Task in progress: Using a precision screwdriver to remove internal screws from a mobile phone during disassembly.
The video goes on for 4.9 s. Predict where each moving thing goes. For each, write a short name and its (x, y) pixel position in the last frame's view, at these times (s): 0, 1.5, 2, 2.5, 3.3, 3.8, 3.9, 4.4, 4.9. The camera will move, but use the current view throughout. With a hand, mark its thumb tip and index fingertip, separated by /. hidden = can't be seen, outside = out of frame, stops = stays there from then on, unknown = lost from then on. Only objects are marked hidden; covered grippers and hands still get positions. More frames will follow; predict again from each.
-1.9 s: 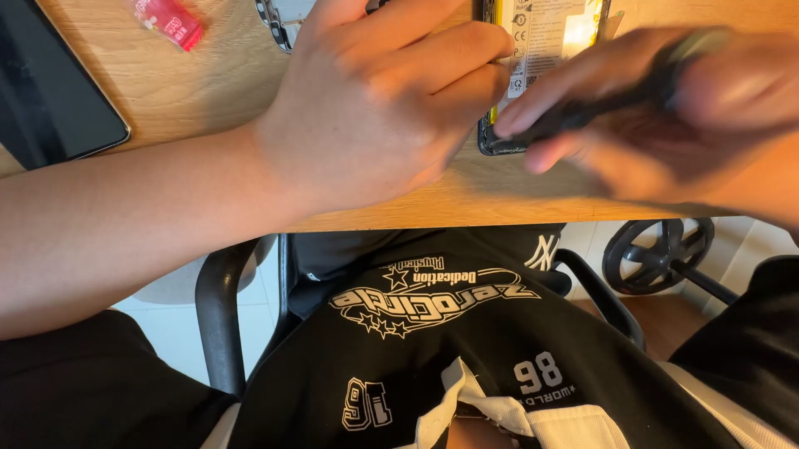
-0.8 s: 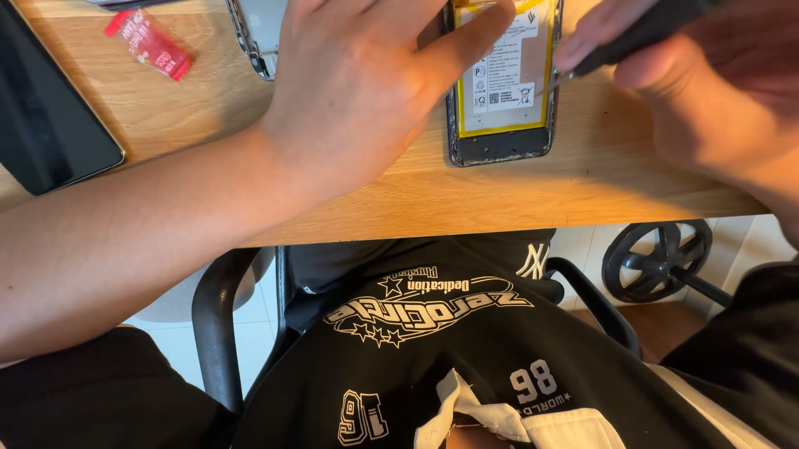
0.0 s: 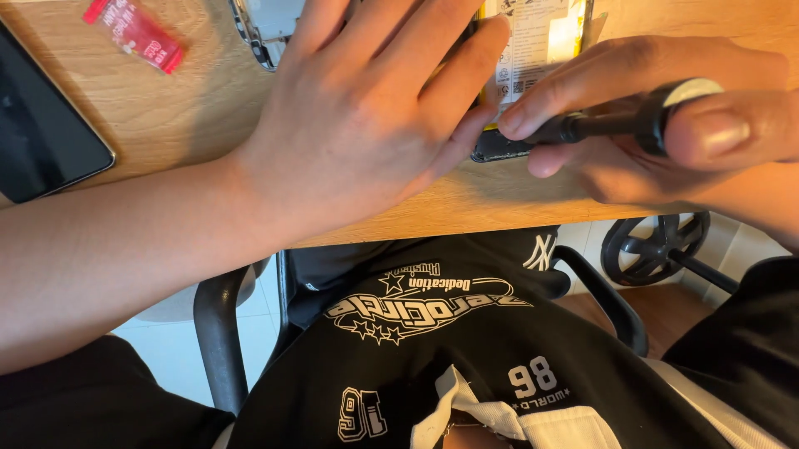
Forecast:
black precision screwdriver: (605, 123) (622, 136) (619, 145) (615, 157) (631, 90) (651, 20) (653, 21) (687, 126) (614, 149)
left hand: (484, 59)/(475, 37) (481, 55)/(492, 39) (477, 54)/(481, 48) (481, 55)/(478, 42) (471, 62)/(476, 49) (522, 90)/(479, 80) (527, 73)/(490, 83) (482, 13)/(452, 61) (470, 25)/(459, 59)
right hand: (590, 162)/(527, 114) (653, 164)/(598, 113) unknown

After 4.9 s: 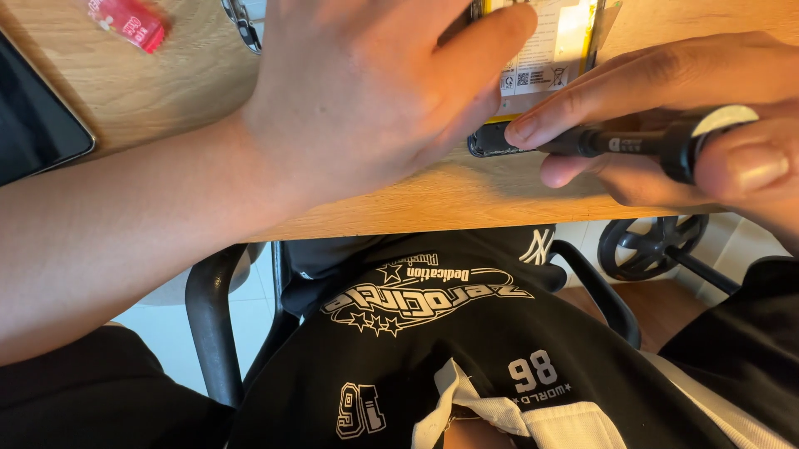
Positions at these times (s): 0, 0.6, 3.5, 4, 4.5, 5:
black precision screwdriver: (624, 142) (631, 170) hidden hidden (768, 78) (722, 129)
left hand: (478, 8)/(466, 44) (494, 49)/(442, 120) (558, 162)/(545, 134) (542, 132)/(421, 154) outside/(446, 29) outside/(355, 1)
right hand: (645, 204)/(544, 143) (700, 230)/(557, 172) unknown

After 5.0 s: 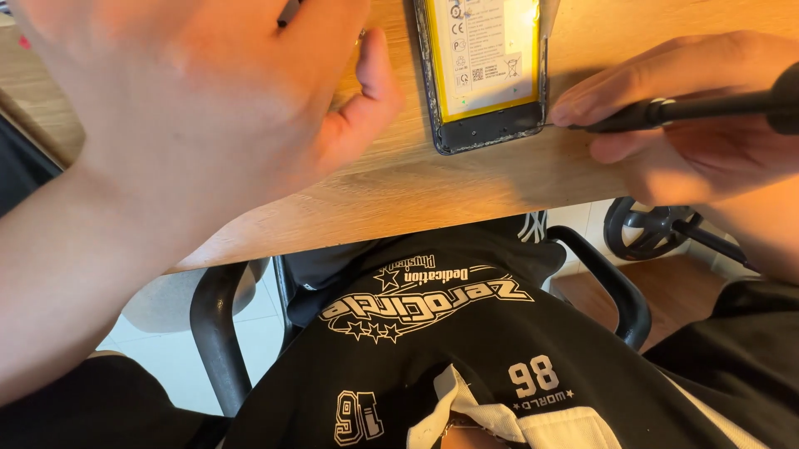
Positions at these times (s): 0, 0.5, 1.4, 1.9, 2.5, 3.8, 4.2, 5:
black precision screwdriver: (680, 111) (667, 154) (672, 144) (674, 158) (665, 125) (675, 160) (669, 109) hidden
left hand: (335, 5)/(309, 27) (443, 101)/(389, 137) (457, 114)/(415, 130) (457, 115)/(415, 126) (456, 117)/(405, 140) (454, 108)/(411, 121) (455, 110)/(412, 129) outside/(351, 66)
right hand: (613, 148)/(597, 141) (677, 220)/(662, 127) (623, 213)/(704, 102) (654, 215)/(603, 151) (595, 143)/(584, 145) (624, 156)/(633, 146) (613, 148)/(583, 128) unknown

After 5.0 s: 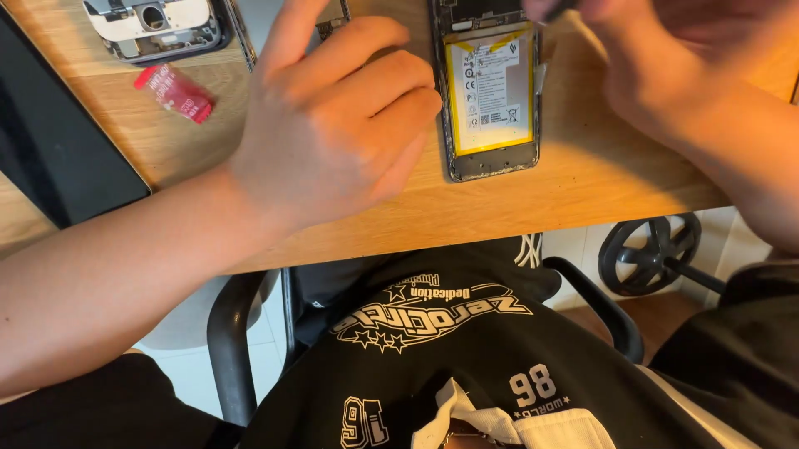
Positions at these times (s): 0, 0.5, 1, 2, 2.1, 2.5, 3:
black precision screwdriver: hidden hidden (593, 4) (605, 26) (605, 25) (609, 27) (609, 30)
left hand: (417, 72)/(398, 118) (416, 69)/(423, 80) (481, 70)/(442, 46) (478, 69)/(456, 84) (474, 66)/(455, 85) (471, 65)/(440, 93) (468, 71)/(444, 95)

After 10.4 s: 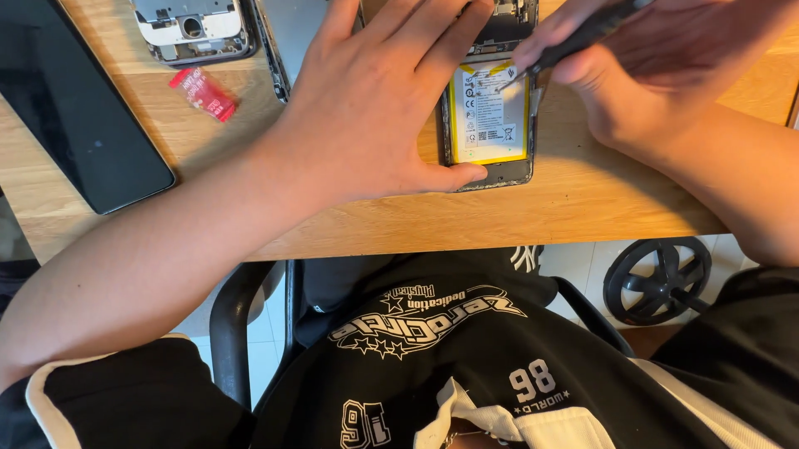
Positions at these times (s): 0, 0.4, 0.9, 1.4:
black precision screwdriver: (587, 35) (617, 40) (625, 43) (627, 46)
opened phone with yellow-edged battery: (489, 86) (484, 106) stops
left hand: (480, 171)/(478, 1) (500, 121)/(486, 86) (498, 95)/(495, 96) (493, 95)/(487, 99)
right hand: (571, 50)/outside (607, 56)/(599, 35) (609, 69)/(627, 33) (589, 72)/(585, 57)

